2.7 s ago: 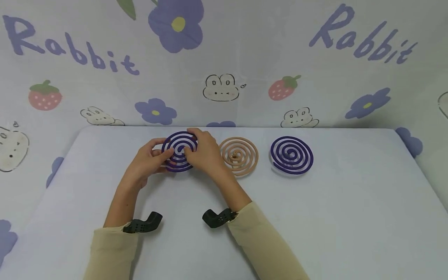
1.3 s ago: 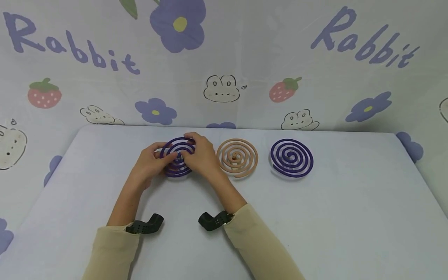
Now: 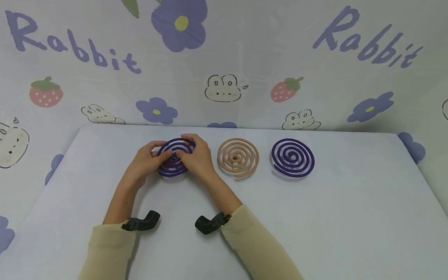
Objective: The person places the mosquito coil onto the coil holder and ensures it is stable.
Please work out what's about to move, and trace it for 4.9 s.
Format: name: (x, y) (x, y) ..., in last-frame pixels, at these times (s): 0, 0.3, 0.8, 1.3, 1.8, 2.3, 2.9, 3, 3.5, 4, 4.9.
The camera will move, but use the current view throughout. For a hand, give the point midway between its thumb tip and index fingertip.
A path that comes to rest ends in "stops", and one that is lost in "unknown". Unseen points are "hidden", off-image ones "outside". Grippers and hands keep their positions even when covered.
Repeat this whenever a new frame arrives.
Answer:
right hand: (188, 144) (189, 143) (189, 142) (188, 143) (189, 144) (190, 144) (190, 144) (190, 144) (193, 142) (189, 145) (193, 132)

